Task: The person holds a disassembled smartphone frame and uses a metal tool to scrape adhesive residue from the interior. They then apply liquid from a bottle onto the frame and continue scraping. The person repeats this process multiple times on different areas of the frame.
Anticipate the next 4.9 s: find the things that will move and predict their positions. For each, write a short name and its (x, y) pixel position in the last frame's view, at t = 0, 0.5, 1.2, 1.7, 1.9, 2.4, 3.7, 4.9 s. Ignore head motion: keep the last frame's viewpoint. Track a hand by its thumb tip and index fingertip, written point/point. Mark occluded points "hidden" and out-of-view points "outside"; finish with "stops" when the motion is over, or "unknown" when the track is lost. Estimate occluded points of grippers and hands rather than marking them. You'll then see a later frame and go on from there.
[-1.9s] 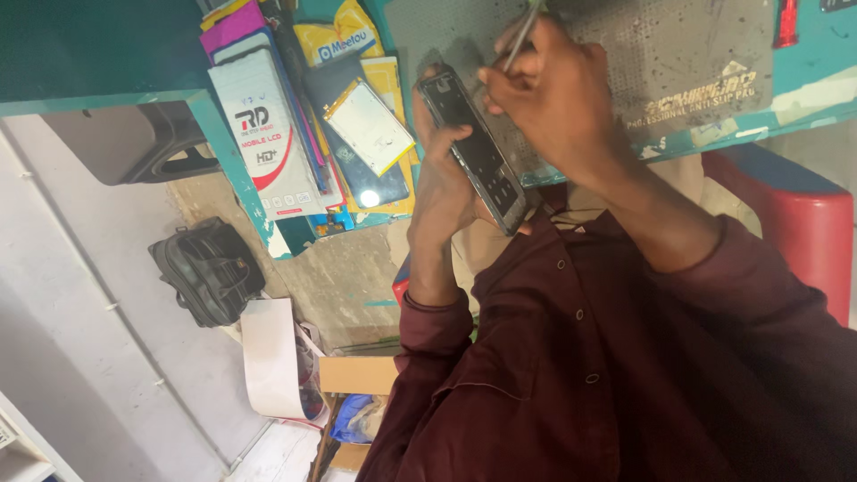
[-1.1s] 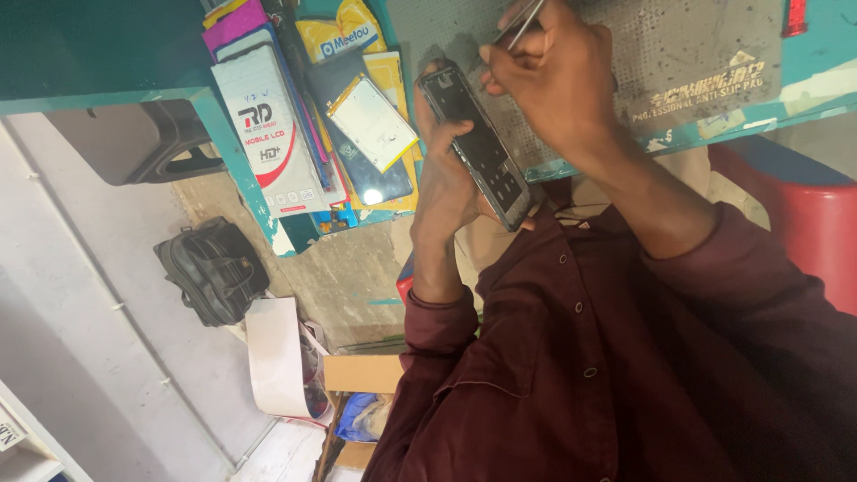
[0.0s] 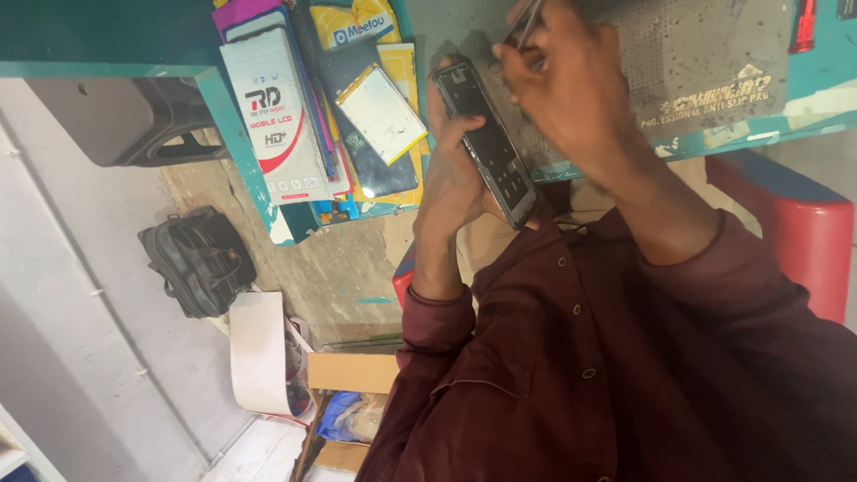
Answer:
metal tweezers: (528, 21) (526, 23) (523, 26) (527, 30) (526, 31) (527, 33) (541, 48) (553, 62)
left hand: (540, 202)/(478, 116) (520, 165)/(474, 115) (529, 185)/(476, 122) (533, 189)/(475, 125) (527, 180)/(475, 124) (520, 160)/(477, 126) (541, 213)/(474, 124) (541, 196)/(475, 120)
right hand: (500, 50)/(517, 23) (485, 81)/(479, 48) (494, 57)/(510, 26) (496, 57)/(511, 29) (500, 58)/(515, 31) (499, 58)/(514, 27) (513, 82)/(527, 58) (515, 90)/(529, 69)

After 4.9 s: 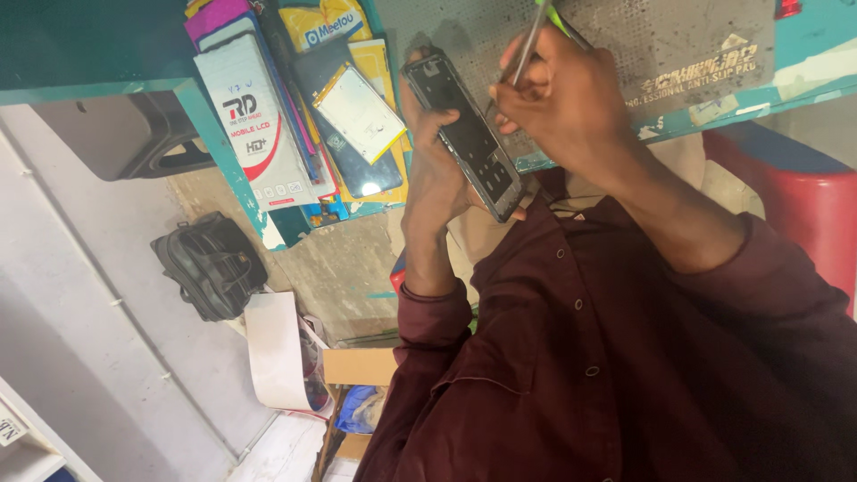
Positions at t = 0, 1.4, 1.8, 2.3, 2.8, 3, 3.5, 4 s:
left hand: (530, 185)/(452, 113) (509, 163)/(453, 104) (507, 151)/(471, 98) (530, 203)/(478, 104) (532, 203)/(465, 96) (528, 183)/(465, 97) (537, 192)/(461, 97) (529, 183)/(452, 105)
right hand: (490, 78)/(503, 55) (498, 89)/(511, 67) (494, 94)/(510, 69) (497, 97)/(516, 70) (498, 91)/(514, 65) stops

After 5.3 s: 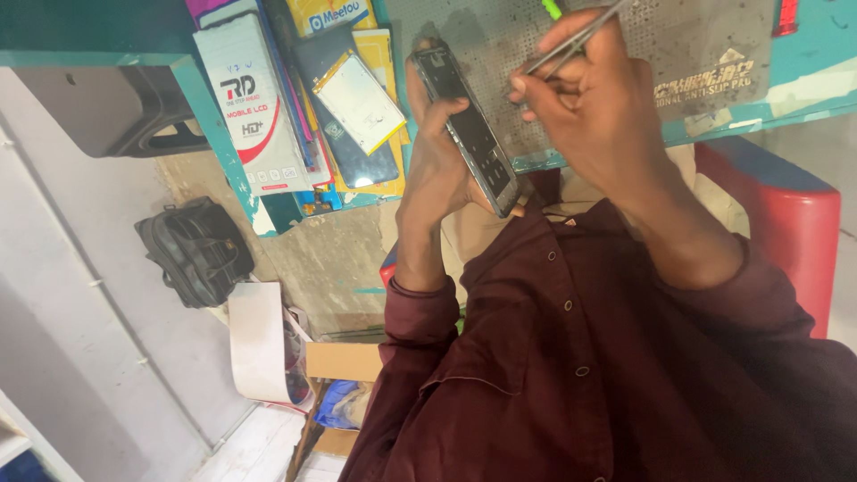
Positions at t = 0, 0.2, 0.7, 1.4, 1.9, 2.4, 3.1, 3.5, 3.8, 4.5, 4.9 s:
disassembled smartphone frame: (465, 130) (462, 124) (450, 131) (445, 136) (445, 134) (442, 136) (447, 137) (445, 137) (446, 135) (440, 132) (456, 126)
metal tweezers: (569, 44) (634, 84) (782, 208) (732, 204) (784, 223) (803, 172) (771, 210) (752, 200) (751, 202) (820, 231) (614, 121)
left hand: (507, 175)/(482, 106) (518, 202)/(454, 100) (515, 215)/(444, 111) (502, 156)/(442, 110) (507, 192)/(437, 115) (492, 152)/(438, 112) (515, 216)/(440, 106) (510, 223)/(437, 108) (513, 216)/(435, 106) (506, 199)/(434, 109) (494, 181)/(442, 93)
right hand: (530, 73)/(554, 46) (574, 105)/(612, 83) (753, 162)/(764, 154) (720, 160)/(720, 167) (734, 174)/(760, 171) (771, 143)/(781, 135) (723, 175)/(761, 173) (710, 152)/(746, 143) (724, 146)/(746, 146) (755, 185)/(794, 171) (550, 111)/(568, 95)

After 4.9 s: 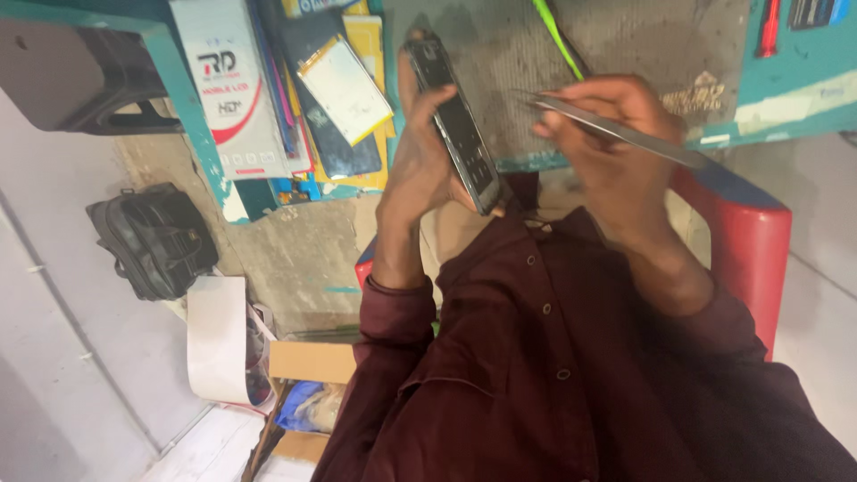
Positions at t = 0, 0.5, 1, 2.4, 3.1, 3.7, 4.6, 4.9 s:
metal tweezers: (609, 127) (515, 10) outside (496, 10) (491, 7) (528, 45) (538, 62) (530, 52)
left hand: (484, 182)/(443, 90) (487, 169)/(437, 85) (492, 209)/(435, 98) (481, 170)/(448, 88) (494, 202)/(446, 99) (494, 167)/(445, 92) (496, 157)/(444, 90) (501, 184)/(443, 99)
right hand: (551, 114)/(568, 100) (464, 55)/(483, 16) (458, 43)/(478, 10) (469, 41)/(489, 27) (468, 32)/(482, 10) (485, 76)/(502, 54) (496, 101)/(510, 80) (494, 82)/(510, 60)

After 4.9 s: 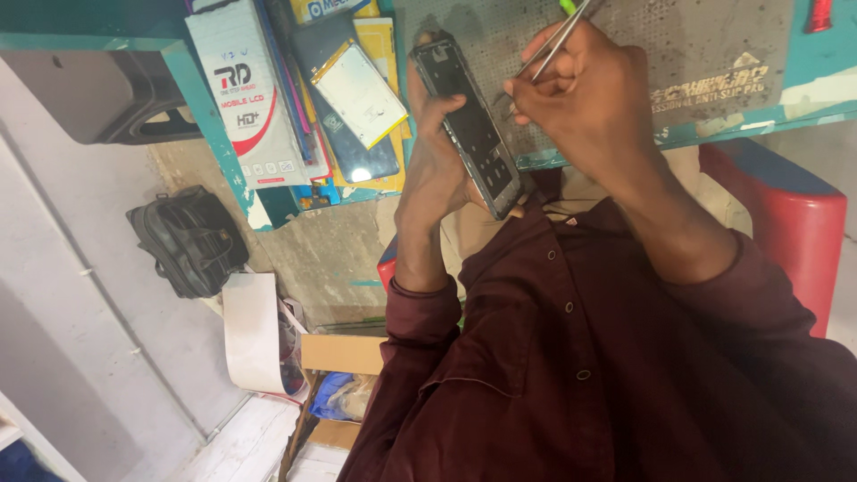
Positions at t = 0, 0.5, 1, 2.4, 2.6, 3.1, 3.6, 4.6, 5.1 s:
metal tweezers: (550, 46) (543, 46) (542, 48) (528, 28) (523, 12) (527, 9) (518, 1) (526, 16) (540, 34)
left hand: (523, 184)/(458, 102) (496, 135)/(461, 97) (507, 143)/(459, 95) (506, 143)/(458, 91) (527, 195)/(455, 99) (533, 194)/(458, 98) (521, 165)/(456, 100) (513, 143)/(461, 100) (532, 194)/(457, 109)
right hand: (512, 80)/(529, 55) (502, 78)/(518, 49) (506, 78)/(520, 56) (494, 60)/(513, 32) (488, 47)/(507, 21) (491, 37)/(505, 10) (486, 26)/(503, 5) (491, 46)/(509, 27) (527, 77)/outside

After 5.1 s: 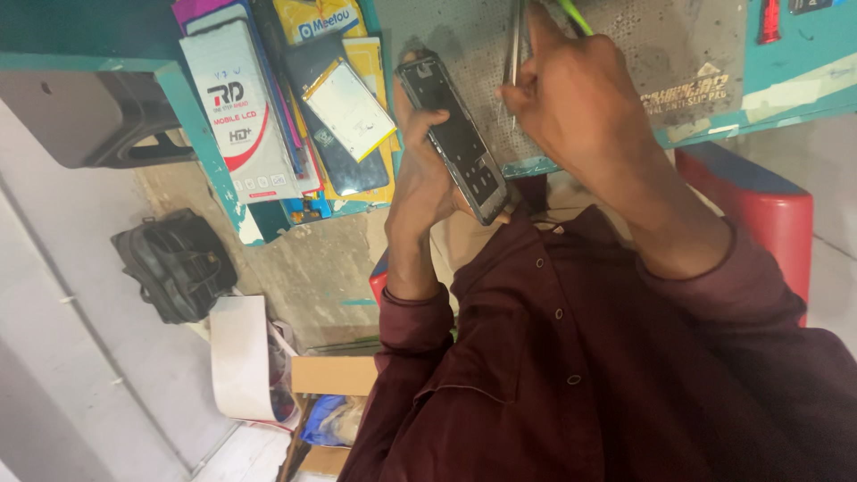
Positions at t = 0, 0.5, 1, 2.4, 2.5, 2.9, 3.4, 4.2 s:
disassembled smartphone frame: (451, 139) (453, 136) (428, 193) (403, 258) (384, 270) (408, 247) (402, 243) (415, 236)
metal tweezers: (514, 47) (486, 62) stops
green and black brush: (574, 17) (574, 17) (520, 39) (507, 271) (502, 262) (496, 272) (495, 267) (516, 237)
left hand: (513, 199)/(439, 117) (508, 208)/(435, 111) (490, 276)/(395, 160) (365, 234)/(360, 152) (380, 310)/(321, 225) (357, 236)/(367, 127) (353, 233)/(358, 128) (355, 225)/(365, 117)
right hand: (504, 87)/(524, 10) (594, 28)/(625, 13) (555, 73)/(538, 28) (515, 232)/(485, 250) (515, 224)/(490, 241) (502, 261)/(489, 261) (496, 251)/(487, 243) (520, 228)/(510, 220)

